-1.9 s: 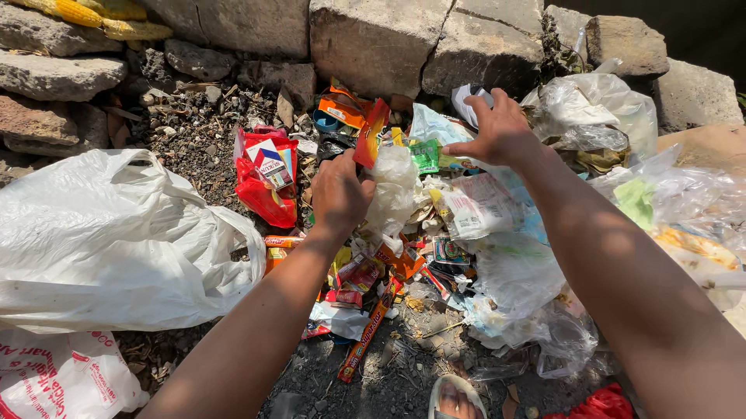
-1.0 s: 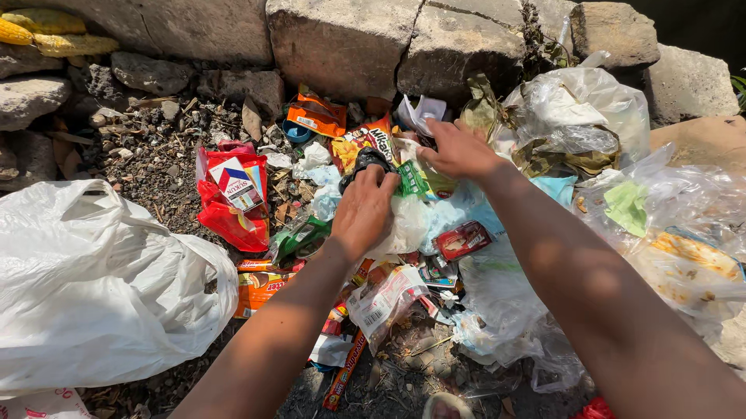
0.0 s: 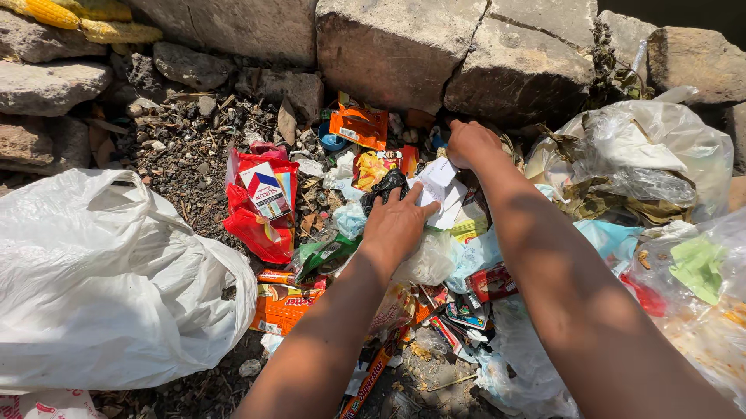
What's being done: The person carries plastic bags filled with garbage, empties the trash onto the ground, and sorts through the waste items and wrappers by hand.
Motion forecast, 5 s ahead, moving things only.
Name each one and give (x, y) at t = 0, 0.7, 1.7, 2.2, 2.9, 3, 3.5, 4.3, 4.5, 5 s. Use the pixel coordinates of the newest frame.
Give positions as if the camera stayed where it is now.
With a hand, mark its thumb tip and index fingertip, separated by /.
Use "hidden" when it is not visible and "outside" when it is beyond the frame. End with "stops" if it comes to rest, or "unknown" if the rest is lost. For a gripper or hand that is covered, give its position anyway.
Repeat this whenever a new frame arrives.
red Roma biscuit wrapper: (256, 226) (256, 226) (283, 244) (312, 256) (285, 203) (294, 200) (283, 214) (317, 209) (340, 197) (470, 146)
white and blue cigarette pack: (265, 191) (265, 191) (291, 200) (341, 211) (399, 197) (399, 201) (382, 205) hidden hidden hidden
white folded paper: (438, 190) (434, 189) (417, 149) stops
crumpled black plastic bag: (386, 190) (380, 185) (399, 207) stops
left hand: (412, 221)/(439, 205) (404, 237)/(425, 195) (276, 227)/(255, 211) (309, 215)/(300, 204) (381, 222)/(343, 173) (396, 249)/(365, 200) (371, 253)/(353, 205) (310, 215)/(263, 171) (327, 203)/(295, 159) (289, 233)/(285, 197)
right hand: (460, 147)/(456, 126) (467, 134)/(451, 120) (313, 181)/(309, 153) (339, 260)/(338, 183) (429, 189)/(423, 199) (421, 191)/(416, 203) (403, 196)/(401, 212) (488, 168)/(493, 165) (420, 208)/(424, 197) (521, 148)/(526, 131)

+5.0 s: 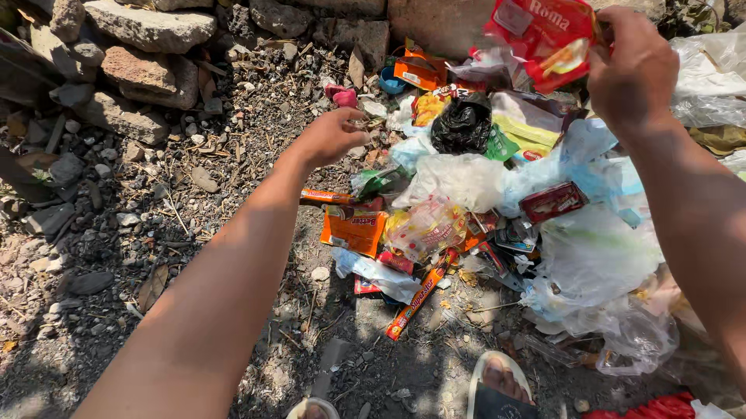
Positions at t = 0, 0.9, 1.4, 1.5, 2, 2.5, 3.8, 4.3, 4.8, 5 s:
red Roma biscuit wrapper: (545, 37) (593, 66) stops
red plastic bag: (653, 409) (653, 409) (653, 409) (653, 409) (653, 409) (653, 409) (653, 409) (653, 409) outside outside
orange snack wrappers: (353, 230) (361, 233) (458, 123) (476, 100) (434, 109) stops
clear wrapper with pink and yellow print: (427, 228) (437, 232) (612, 74) (617, 70) (579, 80) stops
small crumpled translucent white bag: (455, 182) (472, 174) (500, 133) (506, 124) (503, 95) stops
long white and blue wrapper: (375, 274) (375, 274) (375, 274) (375, 274) (375, 274) (363, 269) (421, 61) (425, 90) stops
left hand: (368, 142)/(364, 116) (353, 228)/(355, 217) (444, 129)/(432, 138) (463, 114)/(456, 114) (368, 142)/(362, 135) (337, 181)/(331, 165) (360, 259)/(343, 245) (445, 255)/(435, 238) (433, 304)/(420, 283) (420, 295)/(415, 284)
right hand: (590, 56)/(596, 37) (456, 232)/(430, 206) (596, 98)/(644, 78) (613, 93)/(651, 83) (500, 197)/(511, 170) (396, 298)/(389, 257) (480, 56)/outside (592, 237)/(586, 216) outside outside

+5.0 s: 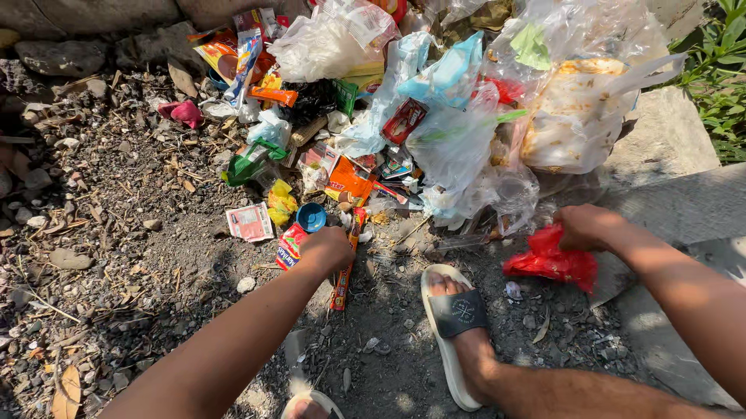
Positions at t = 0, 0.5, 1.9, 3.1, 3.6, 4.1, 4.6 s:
red plastic bag: (552, 260) (469, 147) (183, 77) (199, 18) (249, 15) stops
flat grey broken sheet: (670, 215) (670, 215) (670, 215) (670, 215) (670, 215) outside (486, 128)
long orange stick wrapper: (347, 262) (327, 195) (248, 39) hidden hidden hidden hidden
left hand: (344, 251)/(337, 245) (324, 187)/(316, 196) (223, 172)/(216, 182) (241, 48)/(223, 44) (310, 97)/(273, 67) (294, 109)/(261, 84) (244, 101)/(206, 74)
right hand: (576, 248)/(576, 233) (497, 121)/(502, 118) (333, 221)/(325, 191) (396, 161)/(395, 139) outside outside unknown

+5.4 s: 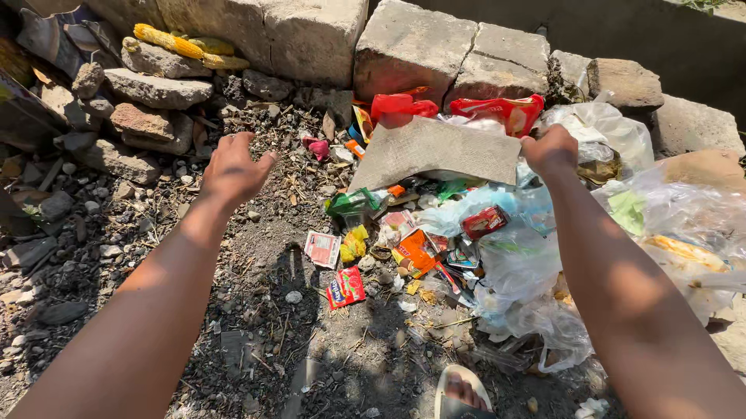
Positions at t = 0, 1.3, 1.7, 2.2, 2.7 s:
flat grey broken sheet: (437, 151) hidden (417, 151) stops
left hand: (274, 150)/(248, 130) outside outside (219, 277)/(206, 259) (296, 247)/(287, 229)
right hand: (521, 136)/(534, 136) (201, 286)/(184, 291) (270, 251)/(262, 249) (390, 244)/(392, 239) (392, 246)/(392, 244)

